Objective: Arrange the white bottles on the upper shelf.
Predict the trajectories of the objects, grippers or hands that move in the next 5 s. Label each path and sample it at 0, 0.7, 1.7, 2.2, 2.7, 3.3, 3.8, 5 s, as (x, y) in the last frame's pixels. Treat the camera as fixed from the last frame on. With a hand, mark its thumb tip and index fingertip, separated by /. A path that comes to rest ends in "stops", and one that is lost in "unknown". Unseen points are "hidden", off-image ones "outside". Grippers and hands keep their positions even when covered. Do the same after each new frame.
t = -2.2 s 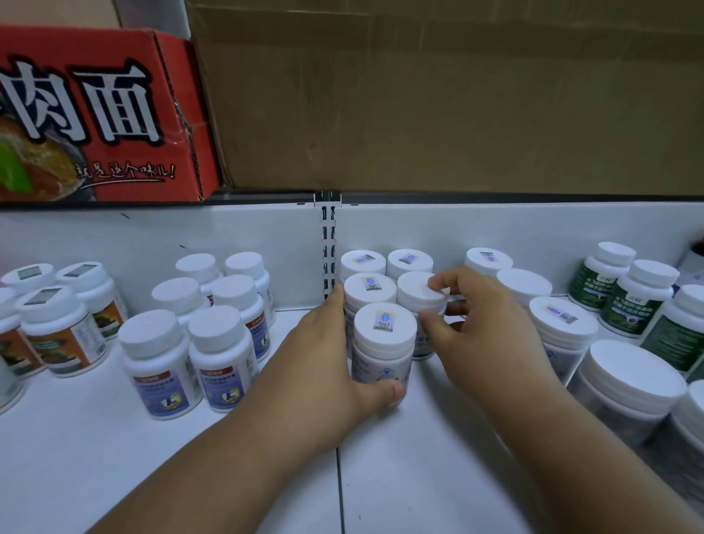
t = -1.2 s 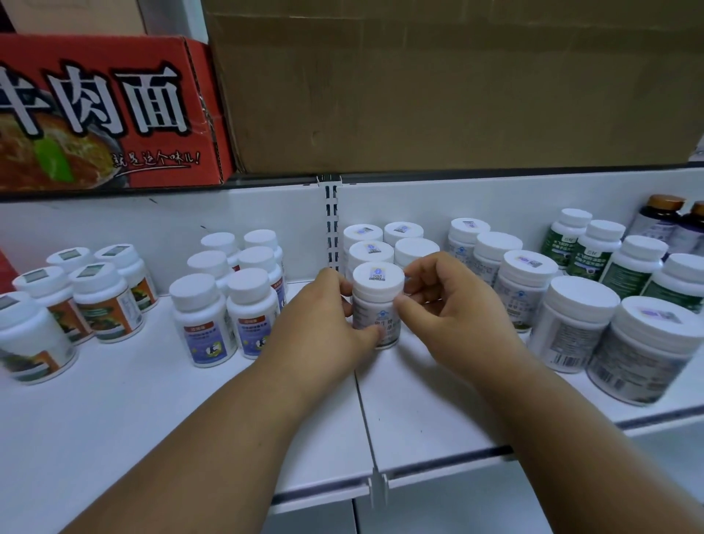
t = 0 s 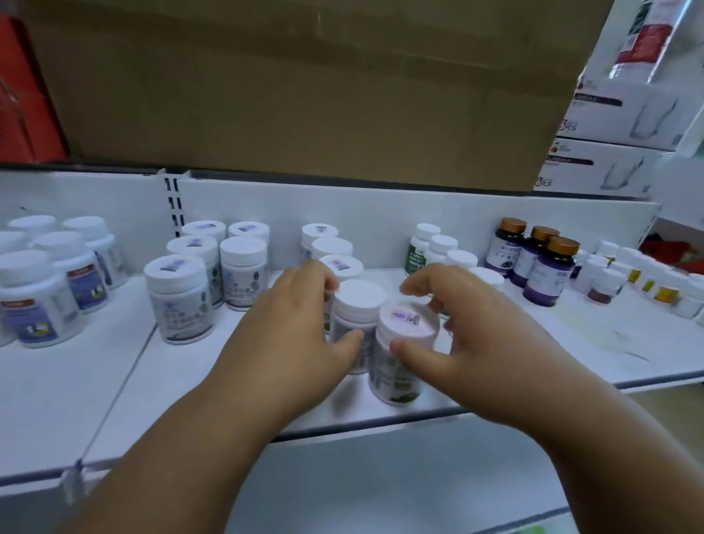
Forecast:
white jar with gold-trimmed label and lid sticker: (401, 352) (381, 287) (357, 235) stops
white jar with plain lid: (356, 323) (308, 310) (311, 296) (311, 296) (311, 296) (340, 278) (341, 282) (339, 286)
white jar with gold-trimmed label and lid sticker: (341, 274) (341, 274) (341, 274) (350, 286) (367, 274) (367, 263) (361, 258) (363, 264)
left hand: (368, 326)/(347, 284) (322, 311)/(311, 264) (342, 241)/(337, 231) (319, 239)/(328, 242) (335, 225)/(335, 236) (376, 279)/(349, 247) (379, 294)/(324, 213) (366, 317)/(333, 259)
right hand: (390, 341)/(392, 290) (372, 282)/(377, 254) (374, 246)/(363, 228) (347, 278)/(356, 258) (363, 267)/(374, 252) (361, 266)/(376, 247) (355, 261)/(370, 243) (361, 268)/(383, 237)

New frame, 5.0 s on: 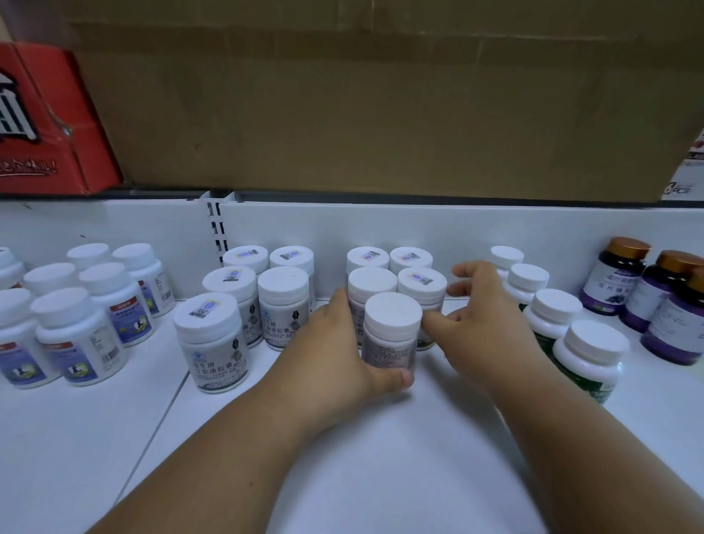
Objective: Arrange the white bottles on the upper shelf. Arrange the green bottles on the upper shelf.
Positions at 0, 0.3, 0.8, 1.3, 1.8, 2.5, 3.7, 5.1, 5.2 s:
white jar with plain lid: (391, 336) (390, 337) (374, 339) (377, 335) (377, 337) (365, 342) stops
green-label bottle: (588, 359) (588, 359) (588, 359) (588, 359) (588, 359) (588, 359) (540, 282) (534, 259) (534, 259)
green-label bottle: (549, 318) (549, 318) (549, 318) (549, 318) (549, 318) (549, 318) (558, 330) (554, 301) (551, 300)
green-label bottle: (524, 284) (524, 284) (524, 284) (524, 284) (524, 284) (524, 284) (524, 284) (520, 299) (517, 299)
left hand: (424, 379)/(384, 297) (412, 378)/(364, 299) (384, 368)/(362, 320) (403, 377)/(379, 309) (400, 377)/(368, 314) (570, 408)/(559, 370) (583, 319)/(560, 285) (535, 316)/(500, 287) (532, 317)/(497, 290)
right hand: (418, 309)/(448, 269) (429, 314)/(437, 299) (406, 338)/(409, 338) (426, 316)/(443, 307) (432, 317)/(444, 319) (585, 369)/(636, 347) (552, 270)/(561, 240) (548, 311)/(559, 282) (546, 310)/(558, 280)

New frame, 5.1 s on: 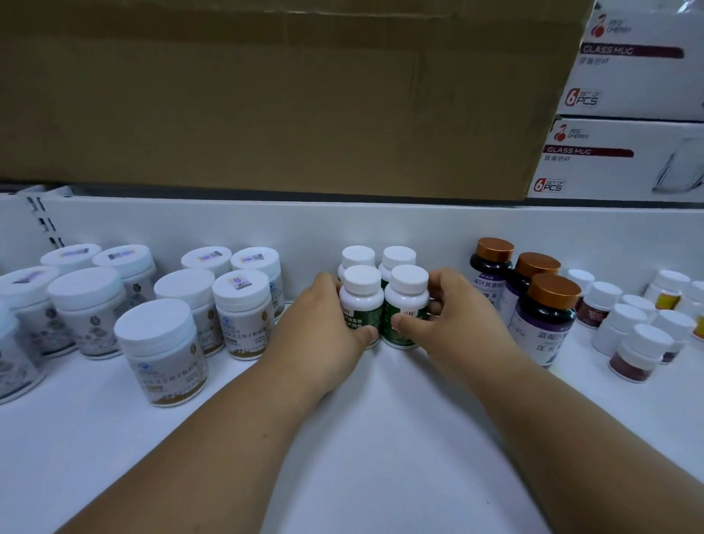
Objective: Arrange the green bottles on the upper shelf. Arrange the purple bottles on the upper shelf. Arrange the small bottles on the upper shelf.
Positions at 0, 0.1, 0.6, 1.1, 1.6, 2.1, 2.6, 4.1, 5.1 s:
purple bottle with copper cap: (527, 282) (527, 282) (527, 282) (527, 282) (527, 282) (527, 282) (532, 265) (518, 266) (518, 266)
purple bottle with copper cap: (543, 319) (543, 319) (543, 319) (543, 319) (543, 319) (543, 319) (544, 323) (496, 300) (493, 298)
left hand: (377, 324)/(345, 291) (373, 325)/(341, 295) (372, 325)/(340, 291) (373, 323)/(337, 295) (377, 334)/(327, 298) (458, 390)/(435, 353) (587, 329)/(535, 283) (504, 305)/(481, 271) (687, 382)/(655, 335)
right hand: (393, 318)/(410, 286) (391, 317)/(407, 284) (384, 317)/(405, 283) (384, 333)/(407, 286) (385, 331)/(414, 278) (506, 337)/(524, 314) (570, 270)/(537, 250) (518, 299)/(523, 282) outside

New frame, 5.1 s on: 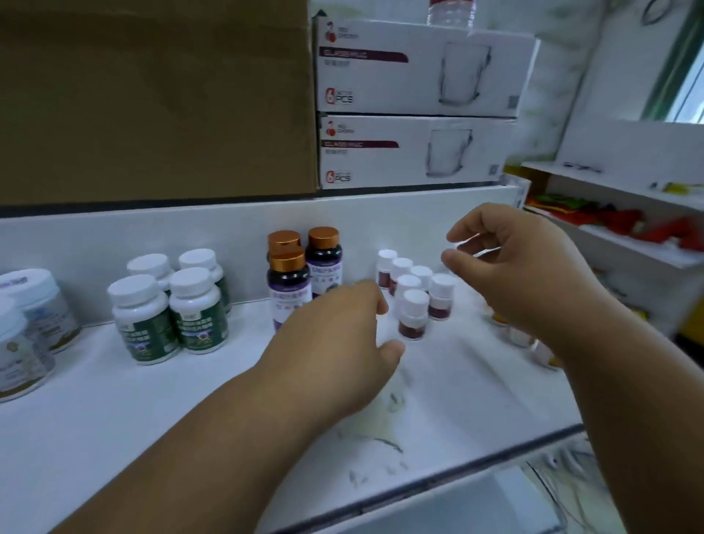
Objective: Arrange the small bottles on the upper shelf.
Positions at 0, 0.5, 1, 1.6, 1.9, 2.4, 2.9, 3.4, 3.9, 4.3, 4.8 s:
small white bottle with maroon label: (421, 277) (421, 277) (423, 277) (426, 276) (420, 256) (415, 255) (409, 249) stops
small white bottle with maroon label: (441, 296) (441, 296) (441, 296) (441, 296) (441, 296) (441, 296) (441, 296) (424, 269) (421, 255) stops
small white bottle with maroon label: (407, 290) (407, 290) (407, 290) (407, 290) (407, 290) (407, 290) (407, 290) (407, 290) (407, 290) (405, 286) (391, 299)
left hand: (411, 334)/(396, 299) (443, 285)/(416, 259) (443, 264)/(420, 249) (422, 267)/(409, 254) (421, 255)/(397, 240) (422, 262)/(407, 252) (409, 262)/(395, 250) (400, 263)/(394, 261) (391, 268)/(390, 275) (404, 285)/(421, 266) (407, 290)/(397, 274)
right hand: (440, 248)/(443, 237) (448, 257)/(440, 240) (440, 265)/(431, 250) (418, 272)/(428, 263) (416, 253)/(421, 244) (422, 257)/(419, 269) (432, 268)/(429, 262) (418, 269)/(416, 253) (422, 260)/(423, 259) (436, 303)/(414, 294) (425, 302)/(427, 285)

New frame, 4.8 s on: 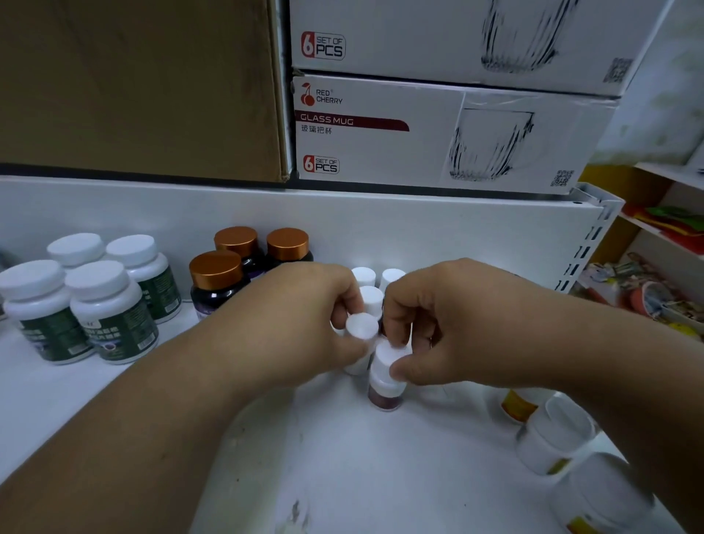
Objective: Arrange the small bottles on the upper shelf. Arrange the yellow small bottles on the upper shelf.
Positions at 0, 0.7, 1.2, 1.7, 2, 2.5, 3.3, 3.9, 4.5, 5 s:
small white bottle with maroon label: (388, 374) (404, 334) (403, 333) (402, 333) (405, 333) (404, 332) (402, 334) (403, 334) hidden hidden
small white bottle with maroon label: (360, 340) (371, 334) (371, 330) (370, 330) (373, 331) (371, 326) (369, 331) (369, 331) hidden hidden
left hand: (376, 338)/(371, 311) (385, 331)/(363, 284) (395, 349)/(369, 297) (385, 344)/(355, 314) (388, 341)/(360, 319) (399, 335)/(361, 313) (376, 353)/(355, 317) (385, 348)/(347, 306) (514, 366)/(495, 344) (545, 299)/(520, 287)
right hand: (386, 369)/(397, 344) (398, 344)/(413, 306) (406, 348)/(419, 328) (404, 346)/(410, 331) (404, 342)/(419, 329) (399, 338)/(428, 323) (404, 350)/(417, 327) (416, 335)/(420, 307) (566, 327)/(563, 319) (549, 302)/(526, 280)

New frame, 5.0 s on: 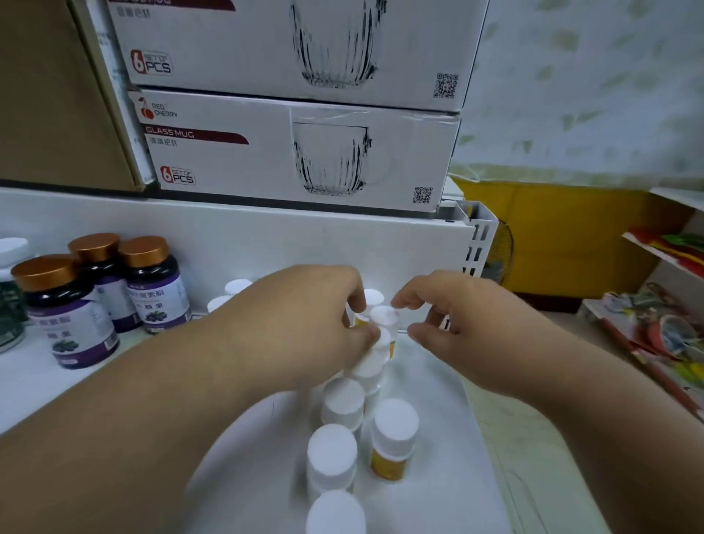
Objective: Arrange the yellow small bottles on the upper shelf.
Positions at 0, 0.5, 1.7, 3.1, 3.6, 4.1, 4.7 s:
small white bottle with yellow label: (384, 325) (386, 325) (388, 303) stops
small white bottle with yellow label: (366, 378) (366, 378) (366, 378) (361, 340) (360, 335) (358, 336) hidden
small white bottle with yellow label: (343, 408) (343, 408) (343, 408) (343, 408) (343, 408) (343, 408) (354, 381)
small white bottle with yellow label: (393, 438) (393, 438) (393, 438) (393, 438) (393, 438) (393, 438) (405, 387)
left hand: (382, 319)/(365, 306) (390, 324)/(366, 324) (352, 320)/(368, 306) (369, 326)/(373, 318) (352, 316)/(361, 303) (350, 317)/(357, 306) (377, 355)/(376, 343)
right hand: (403, 323)/(383, 300) (386, 334)/(398, 314) (372, 341)/(384, 324) (387, 350)/(389, 325) (386, 340)/(394, 314) (399, 339)/(407, 315) (401, 391)/(409, 363)

